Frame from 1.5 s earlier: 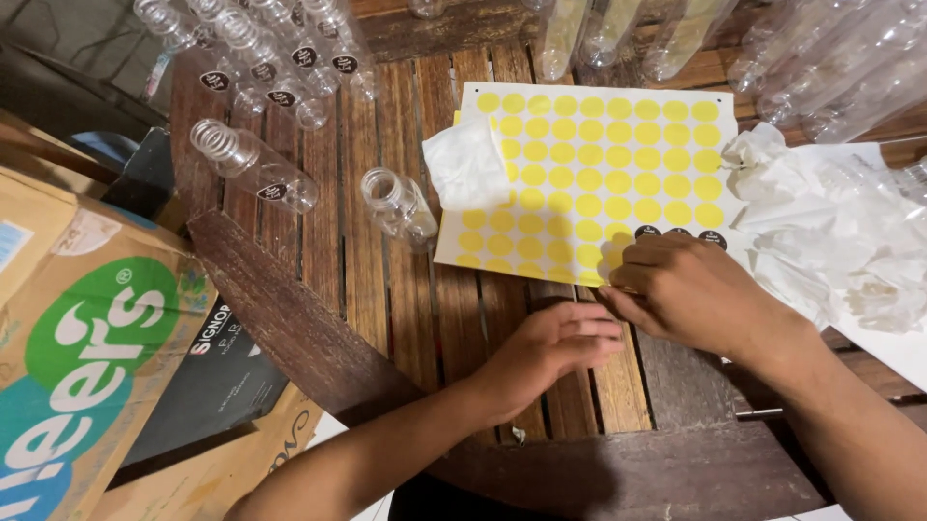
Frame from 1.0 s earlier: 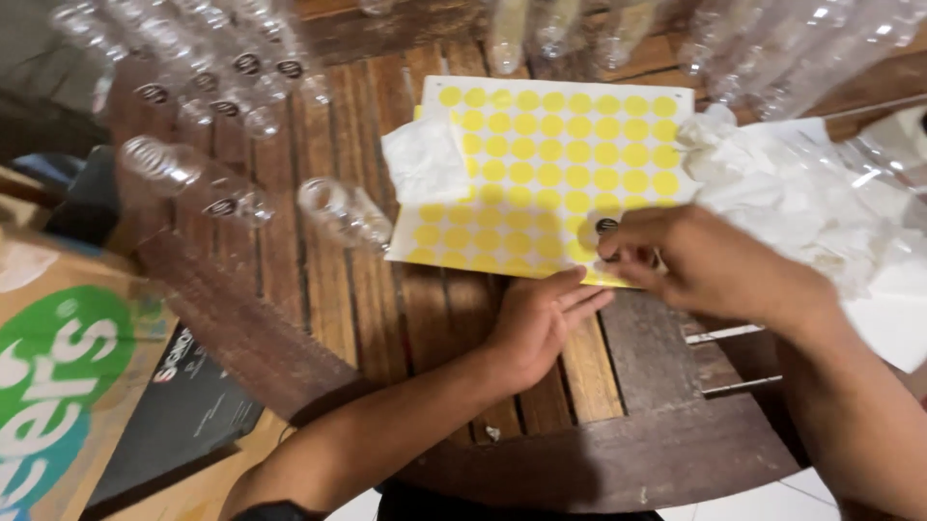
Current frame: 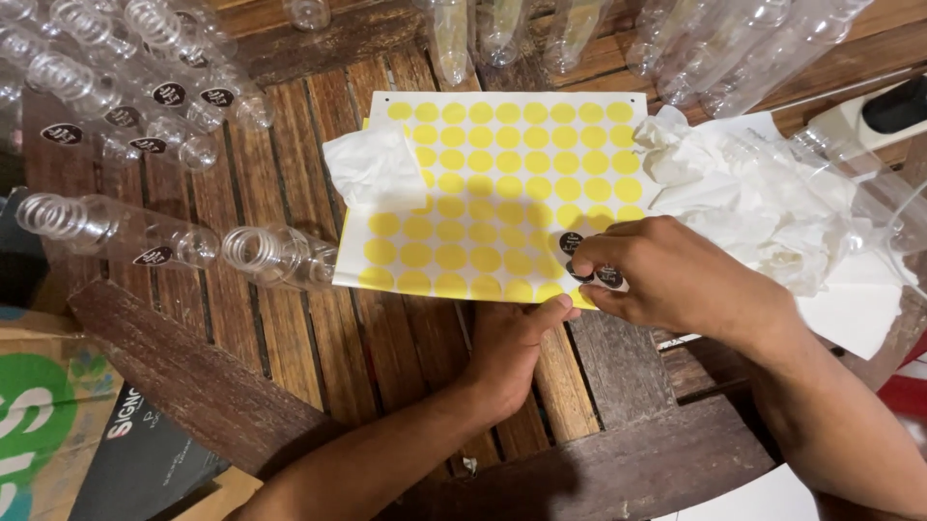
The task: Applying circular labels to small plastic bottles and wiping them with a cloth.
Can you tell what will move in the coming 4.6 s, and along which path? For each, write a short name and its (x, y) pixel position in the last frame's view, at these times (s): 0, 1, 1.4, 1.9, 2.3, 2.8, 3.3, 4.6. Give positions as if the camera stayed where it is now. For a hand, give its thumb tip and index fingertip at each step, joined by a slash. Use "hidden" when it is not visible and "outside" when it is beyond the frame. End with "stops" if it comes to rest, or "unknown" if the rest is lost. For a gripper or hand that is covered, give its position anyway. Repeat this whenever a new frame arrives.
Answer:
round black label: (581, 269) (594, 253) (560, 221) (532, 276) (514, 257) (403, 265) (261, 301) (250, 340)
sticker sheet with yellow circles: (498, 198) (509, 196) (519, 210) stops
left hand: (572, 297)/(559, 265) (572, 298)/(573, 315) (560, 292)/(569, 329) (530, 295)/(523, 296) (502, 268)/(499, 271) (376, 289)/(370, 293) (197, 362)/(203, 354) (190, 429)/(216, 397)
right hand: (583, 302)/(576, 281) (596, 252)/(601, 257) (580, 240)/(589, 253) (552, 314)/(552, 327) (544, 276)/(562, 271) (429, 271)/(426, 254) (314, 282)/(310, 281) (292, 331)/(297, 297)

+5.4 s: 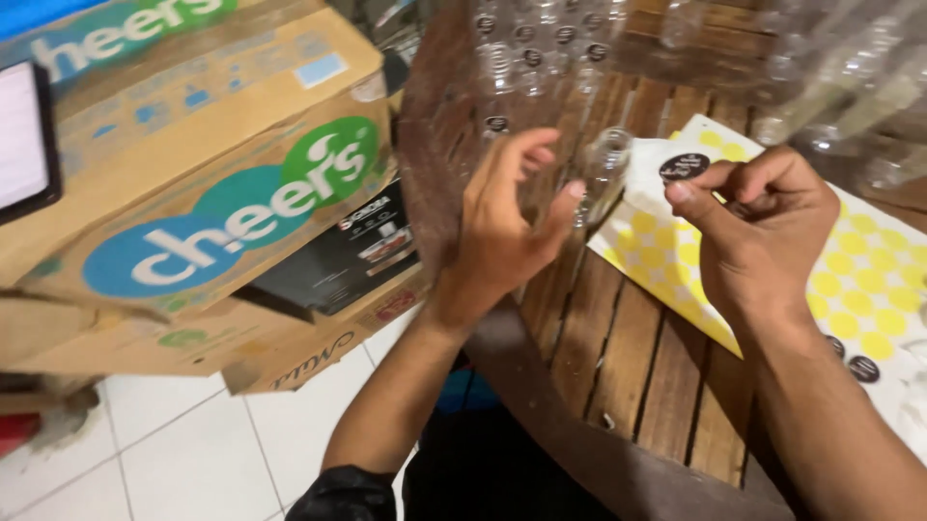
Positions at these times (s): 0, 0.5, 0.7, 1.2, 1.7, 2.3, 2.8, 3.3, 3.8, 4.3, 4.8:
clear plastic bottle: (600, 177) (610, 153) (631, 107) (644, 105) (636, 116) (633, 116) (628, 123) (644, 128) (649, 127) (655, 132) (657, 134)
round black label: (684, 168) (693, 162) (712, 150) (767, 115) (742, 116) (807, 105) (793, 110) (786, 112) (772, 116) (763, 119) (765, 118)
left hand: (580, 188)/(558, 139) (621, 184)/(609, 144) (641, 128)/(637, 86) (637, 112)/(659, 81) (623, 117)/(656, 101) (603, 102)/(674, 105) (601, 109)/(672, 122) (631, 121)/(673, 125) (643, 128)/(682, 113) (630, 115)/(680, 110) (616, 103)/(683, 108)
right hand: (671, 189)/(738, 206) (683, 185)/(741, 190) (698, 176)/(749, 172) (753, 142)/(798, 133) (742, 136)/(763, 128) (798, 124)/(830, 120) (784, 130)/(815, 131) (779, 132)/(807, 134) (766, 135)/(793, 139) (758, 138)/(786, 143) (759, 138)/(785, 144)

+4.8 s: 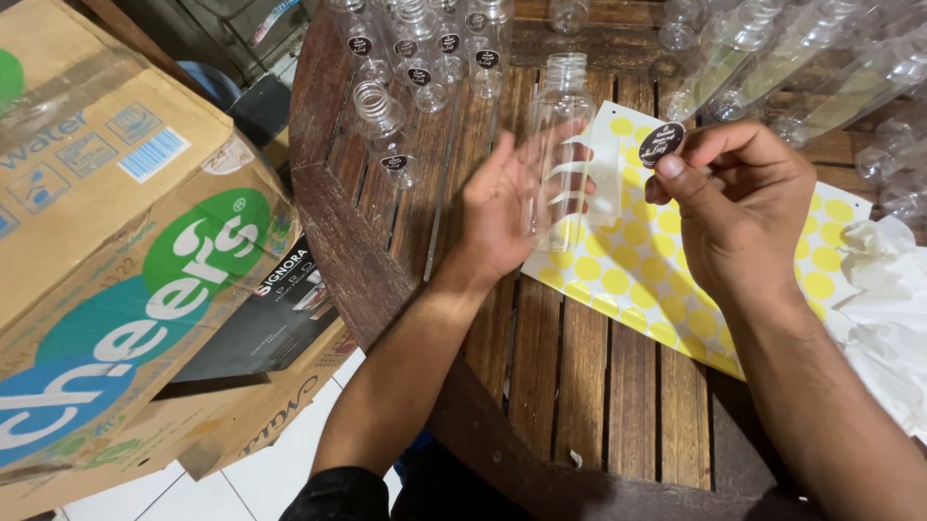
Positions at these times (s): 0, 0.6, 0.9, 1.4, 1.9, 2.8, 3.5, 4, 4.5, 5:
round black label: (662, 142) (660, 141) (658, 142) (657, 144) (642, 151) (579, 192) (568, 194) stops
left hand: (508, 131)/(580, 125) (518, 140)/(578, 126) (521, 142)/(568, 124) (536, 148)/(559, 117) (531, 164)/(539, 115) (559, 163)/(543, 114) (534, 156)/(550, 126) (527, 165)/(556, 132) (529, 176)/(545, 130) (533, 175)/(546, 135)
right hand: (660, 163)/(688, 168) (659, 162)/(688, 166) (658, 162)/(686, 165) (656, 164)/(684, 165) (644, 169)/(672, 170) (588, 207)/(608, 208) (577, 209)/(613, 219) (576, 212)/(640, 236) stops

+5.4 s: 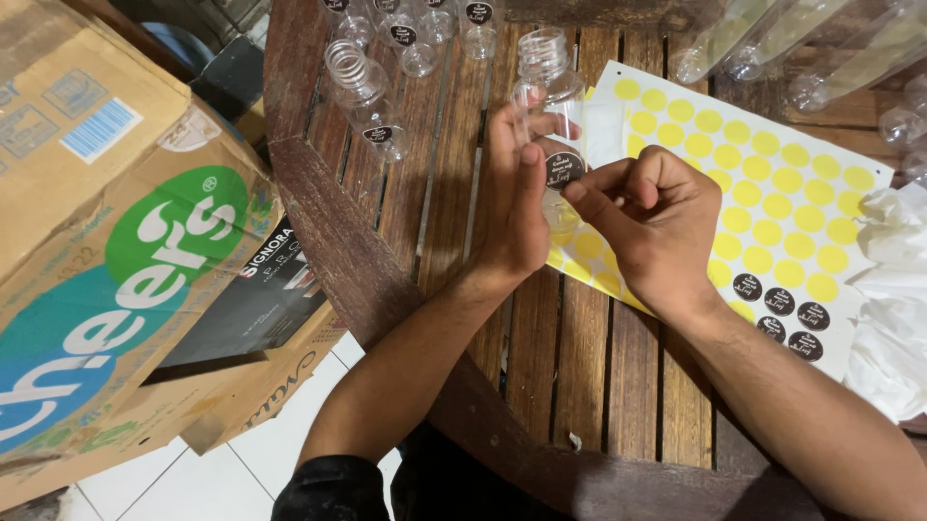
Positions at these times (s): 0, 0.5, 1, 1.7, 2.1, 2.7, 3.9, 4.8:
left hand: (528, 151)/(543, 100) (529, 152)/(544, 101) (525, 153)/(545, 100) (530, 146)/(544, 91) (530, 152)/(540, 97) (531, 151)/(540, 97) (542, 156)/(542, 99) (567, 159)/(539, 97)

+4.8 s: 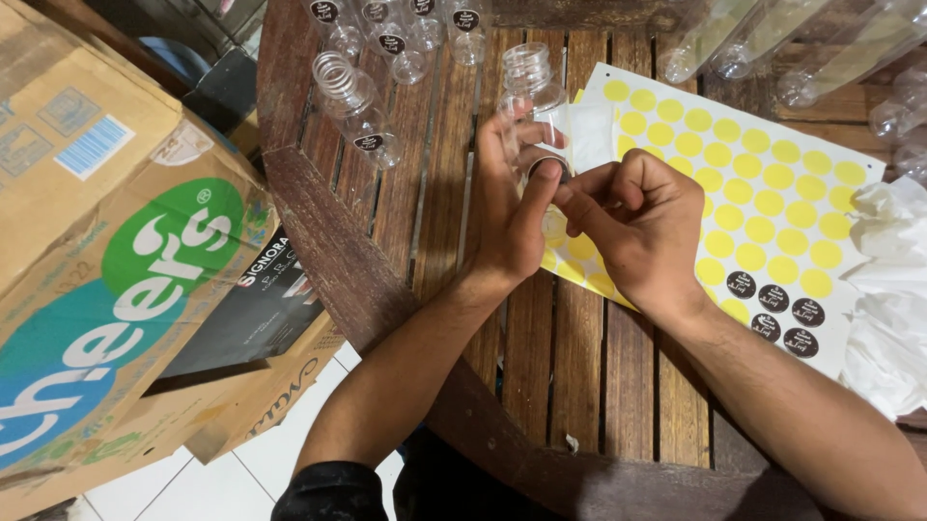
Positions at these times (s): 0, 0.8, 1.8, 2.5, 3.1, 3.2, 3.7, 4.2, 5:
clear plastic bottle with black label: (355, 111) (355, 111) (355, 111) (362, 106) (470, 136) stops
round black label: (549, 172) (548, 169) (542, 155) stops
left hand: (553, 163)/(525, 102) (539, 154)/(520, 98) (519, 146)/(542, 91) (397, 155)/(352, 113) (477, 194)/(463, 144) stops
right hand: (563, 191)/(631, 216) (554, 197)/(614, 211) (531, 215)/(574, 148) (524, 208)/(563, 145) stops

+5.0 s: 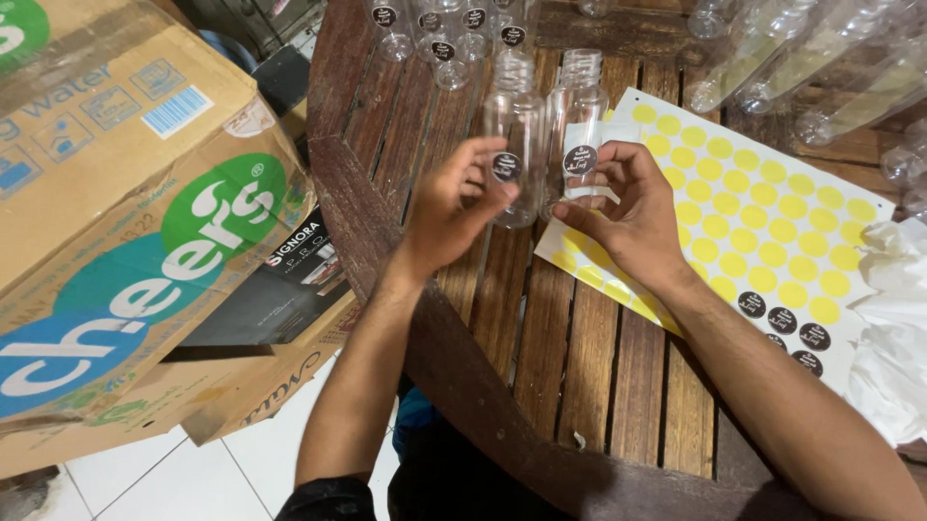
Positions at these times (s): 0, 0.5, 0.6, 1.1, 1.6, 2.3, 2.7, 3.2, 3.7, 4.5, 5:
clear plastic bottle: (578, 133) (578, 133) (574, 133) (573, 135) (574, 136) (560, 158) (543, 178) (548, 188) (516, 195) (515, 204) (558, 167)
clear plastic bottle with black label: (514, 140) (392, 92) (388, 93) (390, 93) (394, 108) stops
round black label: (579, 161) (581, 159) (576, 160) (577, 160) (577, 162) (557, 192) (546, 205) (548, 218) (518, 227) (519, 242) (557, 199)
left hand: (515, 190)/(501, 146) (403, 132)/(384, 87) (403, 133)/(384, 88) (403, 136)/(388, 89) (413, 168)/(349, 100) (565, 213)/(553, 149) (521, 210)/(530, 162) (527, 227)/(531, 171) (492, 246)/(501, 180) (489, 256)/(494, 188) (522, 208)/(536, 150)
right hand: (554, 213)/(593, 160) (557, 209)/(594, 164) (556, 210)/(592, 164) (557, 211)/(592, 164) (555, 216)/(593, 161) (535, 243)/(574, 187) (540, 237)/(563, 194) (547, 231)/(558, 199) (532, 259)/(532, 209) (532, 277)/(535, 213) (567, 223)/(574, 174)

